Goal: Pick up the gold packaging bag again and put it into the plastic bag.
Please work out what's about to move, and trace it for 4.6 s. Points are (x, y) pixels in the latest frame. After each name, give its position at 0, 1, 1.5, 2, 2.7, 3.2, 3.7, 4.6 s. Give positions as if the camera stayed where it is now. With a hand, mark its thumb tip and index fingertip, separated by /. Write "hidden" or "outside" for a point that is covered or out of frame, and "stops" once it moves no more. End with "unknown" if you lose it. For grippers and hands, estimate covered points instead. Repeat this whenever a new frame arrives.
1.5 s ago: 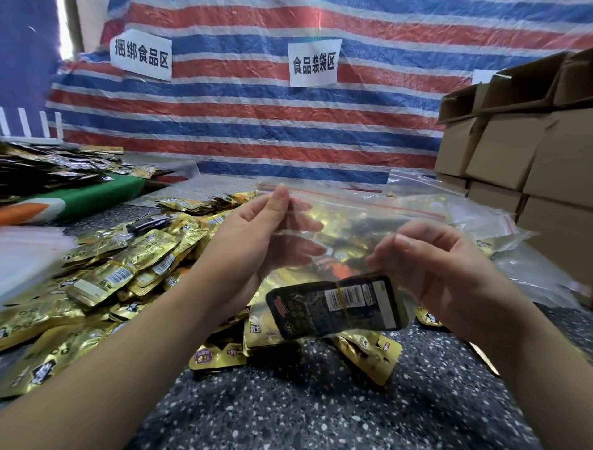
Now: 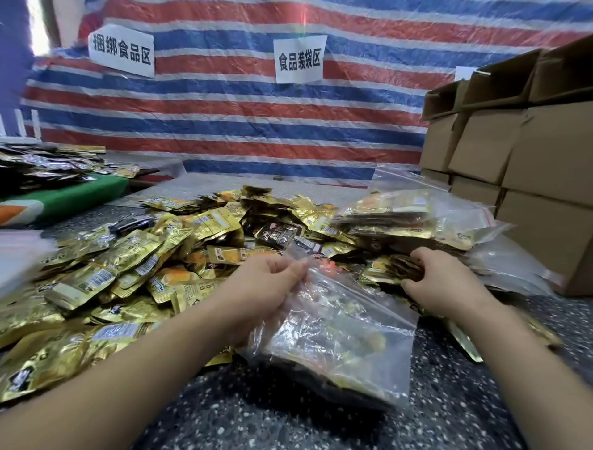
clear zip plastic bag: (338, 329) (335, 314) (336, 309) (342, 328) (339, 332) (338, 338) (332, 323) (320, 325)
bundle of black snack packets: (324, 382) (330, 375) (324, 374) (330, 391) (326, 397) (325, 399) (330, 377) (330, 381)
bundle of gold snack packets: (394, 269) (404, 239) (401, 209) (397, 208) (383, 220) (384, 211) (372, 227) (349, 270)
left hand: (306, 264)/(310, 290) (301, 236)/(314, 259) (304, 236)/(310, 251) (319, 252)/(321, 269) (328, 264)/(313, 274) (327, 268)/(307, 281) (310, 242)/(302, 257) (303, 230)/(314, 262)
right hand: (402, 278)/(410, 252) (402, 244)/(406, 232) (405, 214)/(396, 216) (408, 198)/(399, 200) (400, 208)/(387, 199) (402, 199)/(386, 194) (386, 221)/(372, 211) (356, 258)/(342, 231)

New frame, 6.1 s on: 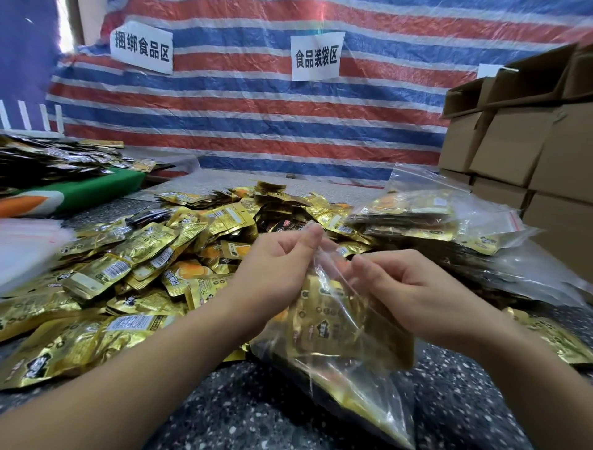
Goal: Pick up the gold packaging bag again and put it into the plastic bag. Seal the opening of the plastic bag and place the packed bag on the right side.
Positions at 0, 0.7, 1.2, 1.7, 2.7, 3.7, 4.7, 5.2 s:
clear zip plastic bag: (338, 339) (339, 288) (343, 287) (357, 285) (360, 284) (351, 321) stops
bundle of black snack packets: (338, 404) (347, 354) (343, 351) (359, 353) (347, 349) (361, 398) (363, 398) (358, 393)
bundle of gold snack packets: (347, 320) (342, 265) (353, 261) (367, 266) (360, 279) (349, 330) stops
left hand: (318, 223)/(341, 257) (314, 222)/(320, 224) (343, 249)/(333, 241) (349, 304)/(351, 272) (357, 287)/(344, 264) (304, 224)/(320, 235) (303, 216)/(312, 225) (295, 216)/(308, 229)
right hand: (348, 257)/(334, 291) (380, 224)/(376, 207) (405, 220)/(377, 231) (417, 210)/(393, 211) (427, 204)/(410, 211) (394, 239)/(391, 233) (308, 224)/(310, 235) (297, 220)/(308, 234)

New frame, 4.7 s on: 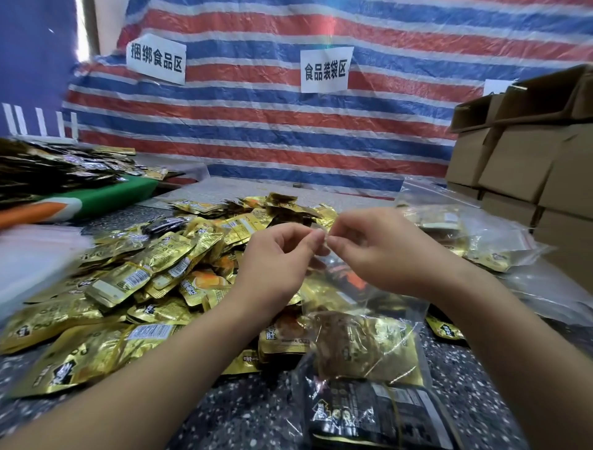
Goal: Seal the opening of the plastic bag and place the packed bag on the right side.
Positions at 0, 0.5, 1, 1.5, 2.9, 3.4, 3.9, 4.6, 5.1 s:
left hand: (320, 230)/(329, 240) (312, 230)/(324, 243) (312, 232)/(325, 245) (314, 231)/(326, 246) (314, 234)/(322, 250) (312, 232)/(322, 248) (311, 226)/(324, 251) (307, 220)/(322, 242) (303, 222)/(315, 244)
right hand: (325, 239)/(326, 249) (313, 233)/(325, 248) (310, 231)/(325, 246) (313, 231)/(328, 248) (311, 236)/(329, 251) (311, 234)/(327, 249) (314, 231)/(330, 249) (390, 252)/(406, 268) (411, 265)/(419, 280)

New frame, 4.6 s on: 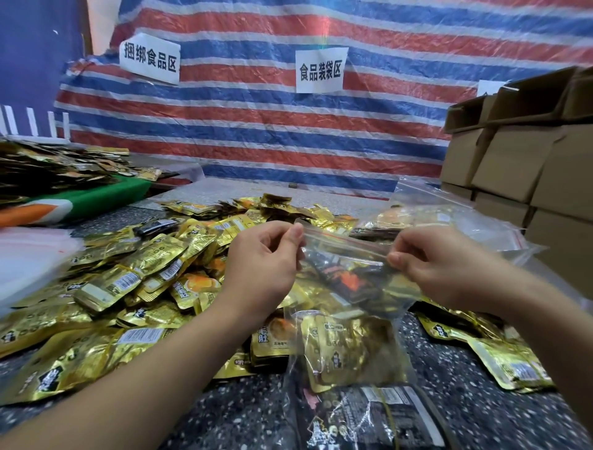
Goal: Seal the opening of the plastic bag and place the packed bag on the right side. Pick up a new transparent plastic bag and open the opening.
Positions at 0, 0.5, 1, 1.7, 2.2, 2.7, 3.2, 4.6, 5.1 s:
clear zip plastic bag: (357, 339) (355, 342) (356, 339) (331, 329) (448, 198) (444, 213) (449, 213) stops
bundle of black snack packets: (371, 418) (373, 419) (372, 419) (334, 420) (392, 219) (413, 208) stops
bundle of gold snack packets: (352, 349) (352, 351) (355, 350) (328, 352) (430, 196) (457, 210) (461, 215) stops
left hand: (300, 222)/(314, 244) (295, 224)/(308, 246) (289, 226)/(305, 243) (264, 215)/(282, 234) (265, 209)/(283, 222) (290, 224)/(303, 238) (304, 237)/(315, 263) (38, 276)/(40, 279) (68, 240)/(55, 245)
right hand: (383, 253)/(399, 269) (404, 266)/(412, 281) (411, 253)/(417, 272) (357, 371)/(341, 356) (434, 218)/(418, 213) (437, 218)/(416, 224) (403, 225)/(407, 244) (330, 289)/(329, 303) (331, 289)/(330, 304)

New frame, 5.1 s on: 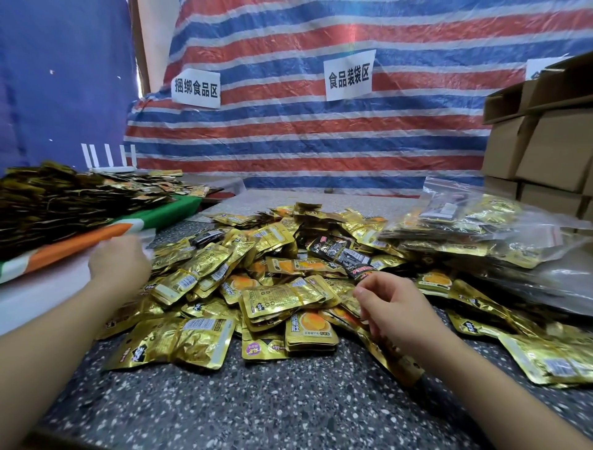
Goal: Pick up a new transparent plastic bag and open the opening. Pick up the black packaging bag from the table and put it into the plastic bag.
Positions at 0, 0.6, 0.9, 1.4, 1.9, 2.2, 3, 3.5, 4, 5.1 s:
clear zip plastic bag: (69, 278) (343, 262) (332, 265) (400, 255) (386, 250) (384, 258) (396, 257) (396, 268) (402, 281) (397, 327)
left hand: (143, 250)/(135, 255) (355, 255)/(360, 261) (363, 264)/(379, 260) (396, 284)/(392, 272) (385, 284)/(361, 288) (390, 303)/(363, 299) (411, 308)/(407, 270) (391, 286)/(370, 292) (368, 266)/(358, 277) (359, 283)/(329, 303)
right hand: (354, 286)/(353, 299) (368, 277)/(360, 291) (411, 252)/(386, 283) (404, 250)/(389, 261) (376, 268)/(365, 275) (370, 276)/(364, 289) (394, 251)/(396, 284) (394, 263)/(396, 287) (439, 256)/(451, 253) (408, 233)/(412, 259)

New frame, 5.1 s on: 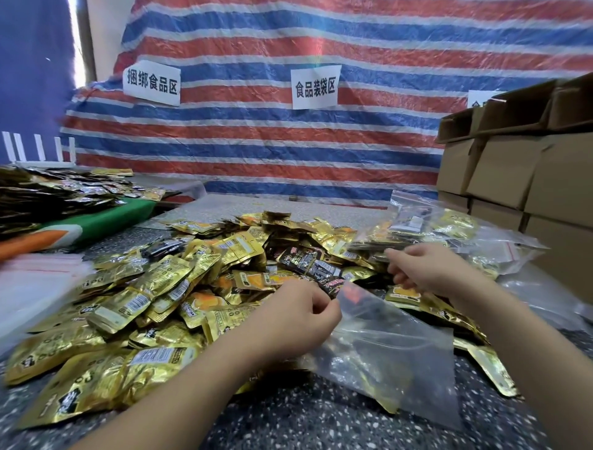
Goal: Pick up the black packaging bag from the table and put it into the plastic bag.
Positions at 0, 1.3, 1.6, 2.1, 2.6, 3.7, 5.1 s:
clear zip plastic bag: (385, 353) (393, 349) (364, 325) (372, 318) (377, 325) (365, 329) (358, 344)
bundle of black snack packets: (329, 282) (402, 256) (379, 308) (398, 289) (377, 315) (359, 374) (351, 385)
bundle of gold snack packets: (410, 299) hidden hidden hidden hidden hidden (432, 217)
left hand: (339, 302)/(308, 325) (339, 294)/(325, 313) (330, 276)/(313, 299) (346, 279)/(345, 290) (351, 273)/(358, 294) (315, 237)/(329, 257) (338, 267)/(338, 270)
right hand: (383, 248)/(387, 274) (412, 250)/(402, 232) (374, 321)/(364, 292) (396, 291)/(388, 265) (375, 320)/(375, 294) (376, 289)/(374, 297) (449, 221)/(418, 213)

